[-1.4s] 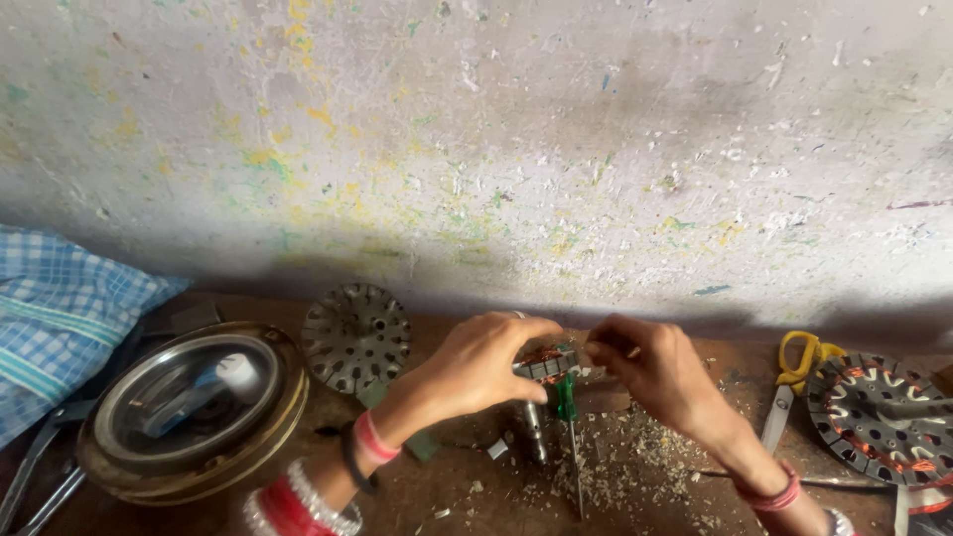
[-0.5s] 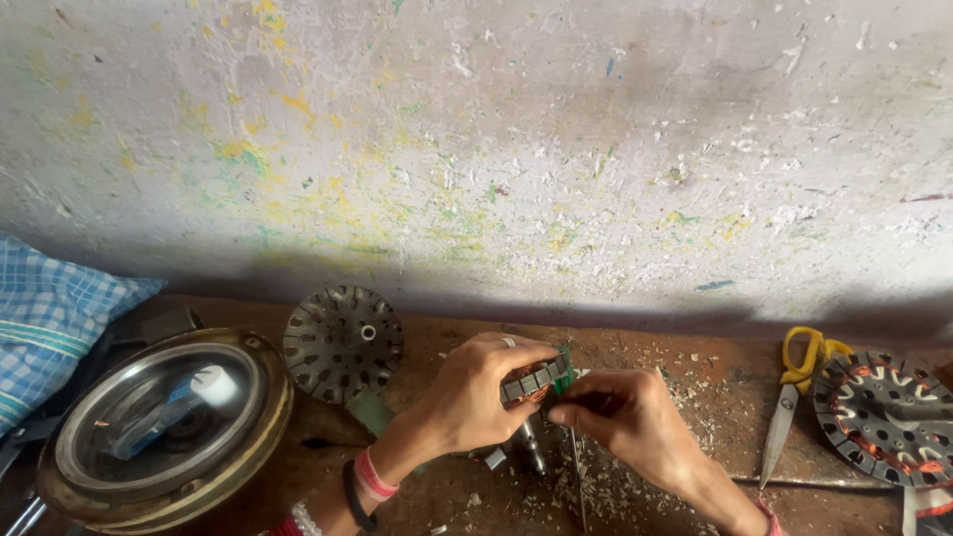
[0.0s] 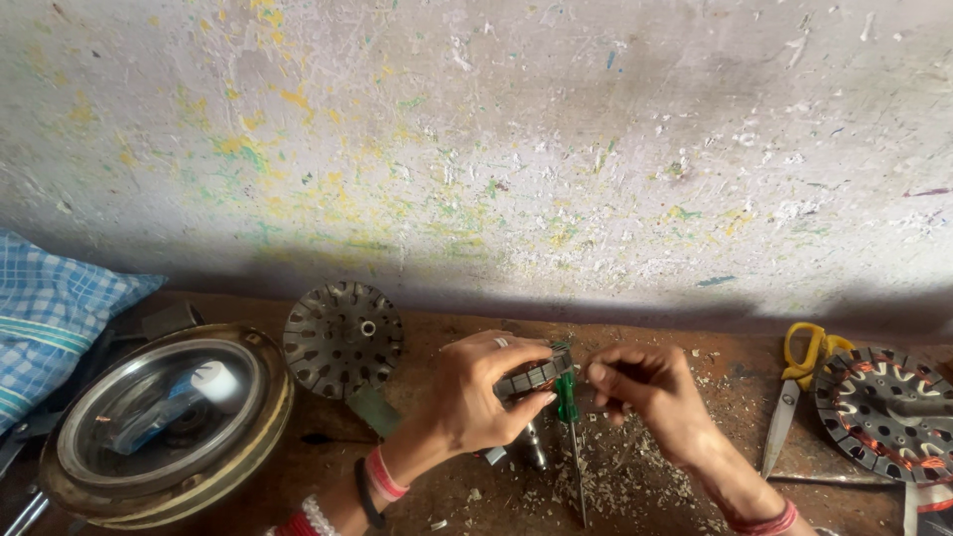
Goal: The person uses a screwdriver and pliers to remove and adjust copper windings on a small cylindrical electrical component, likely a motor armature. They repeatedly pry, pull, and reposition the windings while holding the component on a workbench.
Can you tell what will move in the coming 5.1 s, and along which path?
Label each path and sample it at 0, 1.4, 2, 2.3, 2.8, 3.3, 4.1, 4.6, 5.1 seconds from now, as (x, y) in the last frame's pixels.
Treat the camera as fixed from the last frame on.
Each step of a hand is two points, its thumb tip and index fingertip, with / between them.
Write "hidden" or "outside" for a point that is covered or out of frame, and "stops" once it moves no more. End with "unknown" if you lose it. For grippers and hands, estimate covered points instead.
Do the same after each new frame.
left hand: (544, 395)/(544, 358) (558, 386)/(550, 348) (562, 379)/(555, 352) (558, 383)/(554, 353) (560, 388)/(554, 352) (553, 379)/(551, 353) (568, 397)/(554, 350) (548, 381)/(542, 359) (550, 388)/(542, 358)
right hand: (599, 372)/(589, 380) (589, 371)/(583, 373) (615, 348)/(611, 357) (632, 322)/(603, 335) (580, 386)/(575, 384) (615, 416)/(598, 417) (605, 381)/(611, 341) (588, 389)/(582, 375) (573, 401)/(567, 390)

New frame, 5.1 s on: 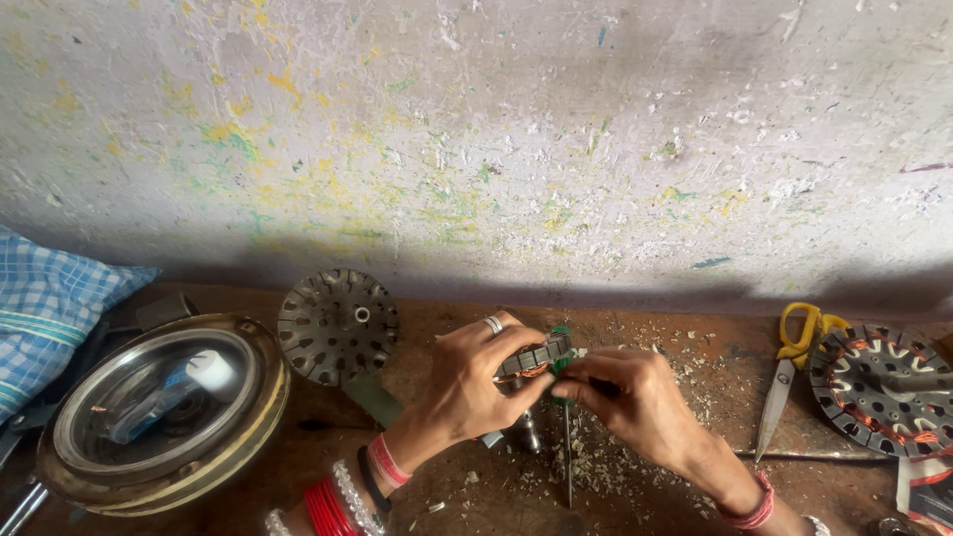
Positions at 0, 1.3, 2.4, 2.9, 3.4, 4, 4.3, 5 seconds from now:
left hand: (543, 375)/(535, 345) (547, 367)/(534, 346) (532, 379)/(528, 349) (516, 381)/(532, 343) (516, 379)/(530, 343) (508, 365)/(518, 341) (525, 396)/(528, 374) (503, 326)/(499, 327)
right hand: (567, 387)/(561, 377) (579, 356)/(564, 351) (557, 423)/(559, 420) (584, 413)/(589, 374) (581, 374)/(577, 377) (548, 439)/(556, 436) (573, 417)/(584, 387) (547, 399)/(547, 383)

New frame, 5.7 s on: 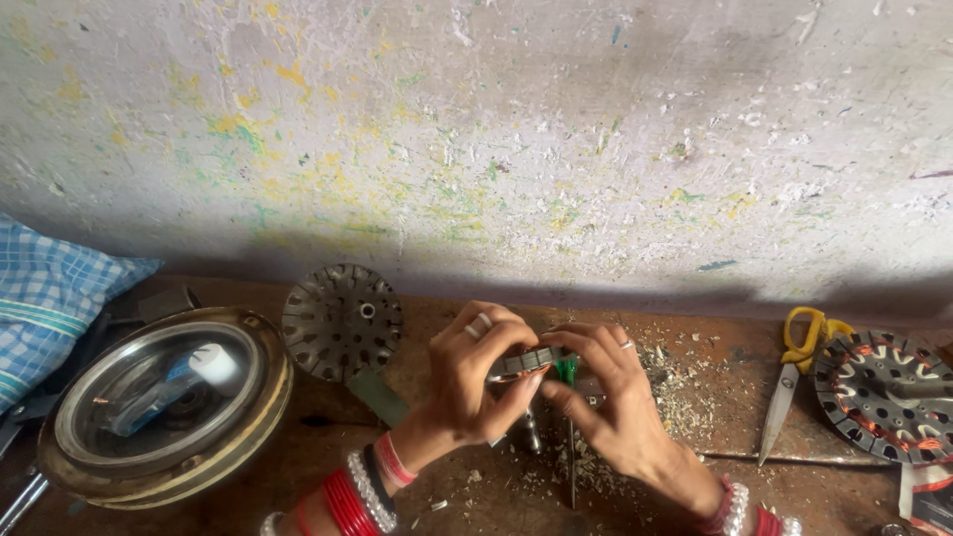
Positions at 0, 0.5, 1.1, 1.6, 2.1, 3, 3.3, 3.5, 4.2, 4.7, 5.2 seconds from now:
copper-wound motor stator with shaft: (526, 365) (541, 357) (544, 359) (541, 359) (539, 360) stops
right hand: (548, 388)/(551, 342) (561, 375)/(561, 343) (561, 375)/(563, 341) (563, 376)/(558, 344) (560, 400)/(569, 382) (567, 379)/(570, 338) (559, 383)/(561, 340) (557, 384)/(564, 339) (555, 386)/(556, 339) (557, 387)/(556, 341) (550, 376)/(560, 338)

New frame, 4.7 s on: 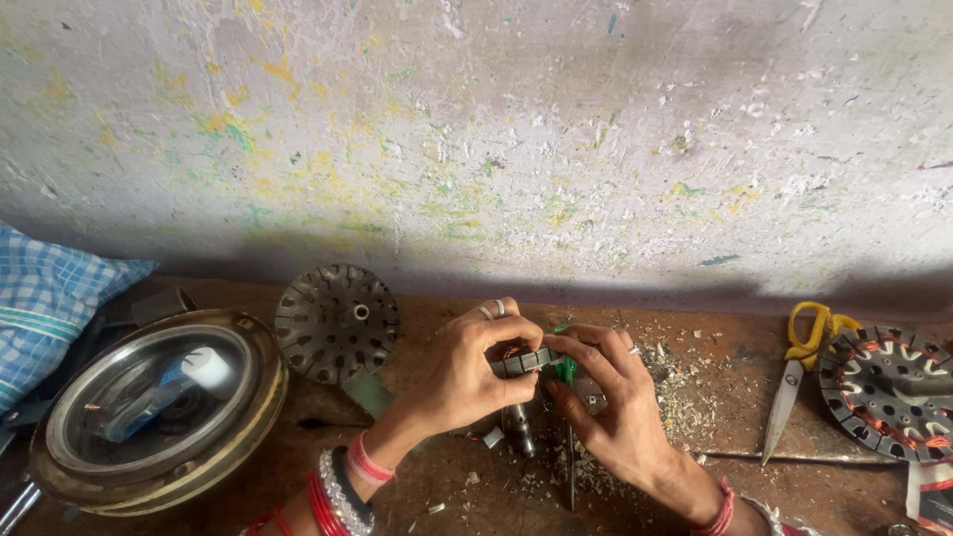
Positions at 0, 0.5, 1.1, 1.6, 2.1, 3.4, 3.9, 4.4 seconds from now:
copper-wound motor stator with shaft: (524, 363) (528, 363) (528, 361) (528, 363) (526, 364) (523, 358) (470, 321) (470, 316)
left hand: (532, 377)/(526, 356) (536, 375)/(530, 346) (537, 369)/(527, 353) (538, 369)/(532, 347) (526, 371)/(527, 355) (525, 387)/(532, 353) (462, 324)/(462, 288) (470, 313)/(466, 279)
right hand: (554, 389)/(553, 342) (548, 378)/(557, 339) (545, 369)/(560, 337) (550, 375)/(558, 337) (549, 375)/(555, 338) (574, 362)/(565, 324) stops

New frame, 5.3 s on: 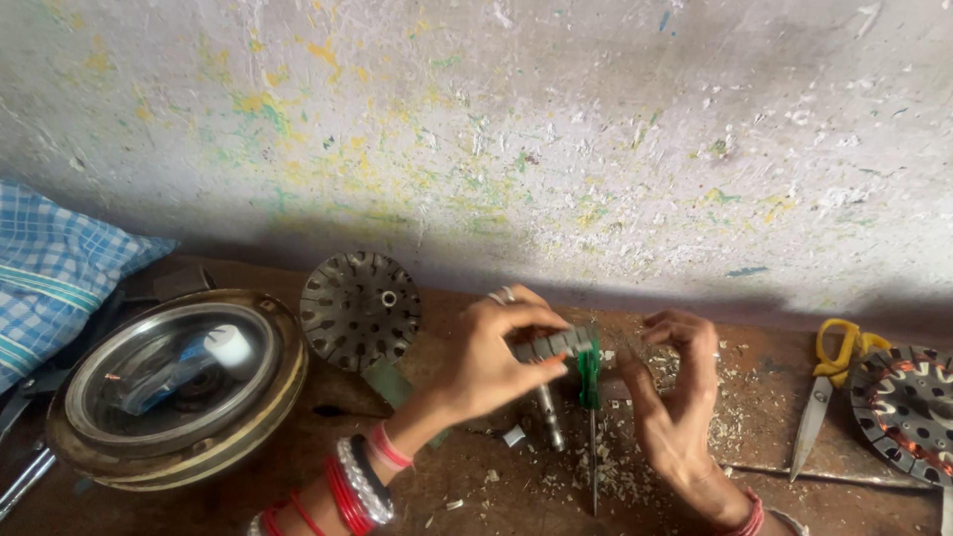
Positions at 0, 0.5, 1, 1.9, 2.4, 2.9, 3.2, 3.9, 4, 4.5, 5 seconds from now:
copper-wound motor stator with shaft: (552, 347) (558, 358) (560, 353) (566, 357) (569, 366) (573, 367) (572, 366) (568, 369) (569, 369) (554, 364) (549, 361)
left hand: (564, 368)/(562, 338) (551, 392)/(570, 336) (543, 383)/(563, 339) (556, 379)/(558, 349) (574, 386)/(567, 341) (578, 387)/(570, 348) (550, 388)/(556, 348) (571, 386)/(564, 351) (568, 383)/(561, 348) (555, 378)/(561, 335) (561, 377)/(559, 347)
right hand: (629, 349)/(645, 336) (644, 357)/(643, 334) (623, 361)/(613, 333) (696, 305)/(687, 291) (585, 396)/(590, 337) (586, 393)/(588, 341) (588, 395)/(593, 343) (590, 382)/(593, 348) (587, 387)/(591, 351) (615, 385)/(603, 336) (582, 399)/(582, 348)

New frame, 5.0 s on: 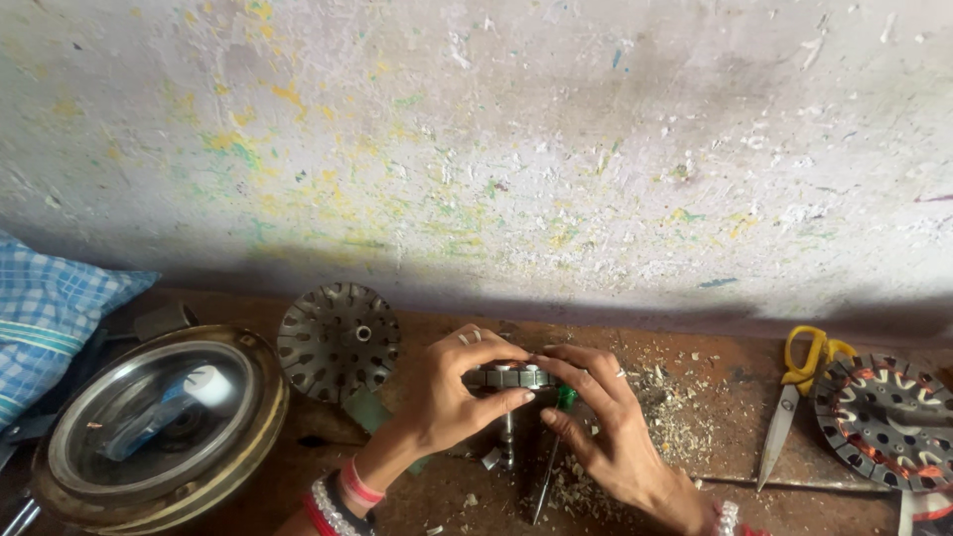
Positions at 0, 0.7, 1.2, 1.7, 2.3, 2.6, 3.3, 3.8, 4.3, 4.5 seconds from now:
right hand: (546, 415)/(544, 365) (584, 389)/(559, 390) (571, 417)/(553, 391) (589, 389)/(590, 368) (536, 397)/(538, 368) (537, 395)/(536, 366) (537, 403)/(528, 368) (550, 394)/(544, 360) (545, 394)/(537, 354) (546, 394)/(537, 354)

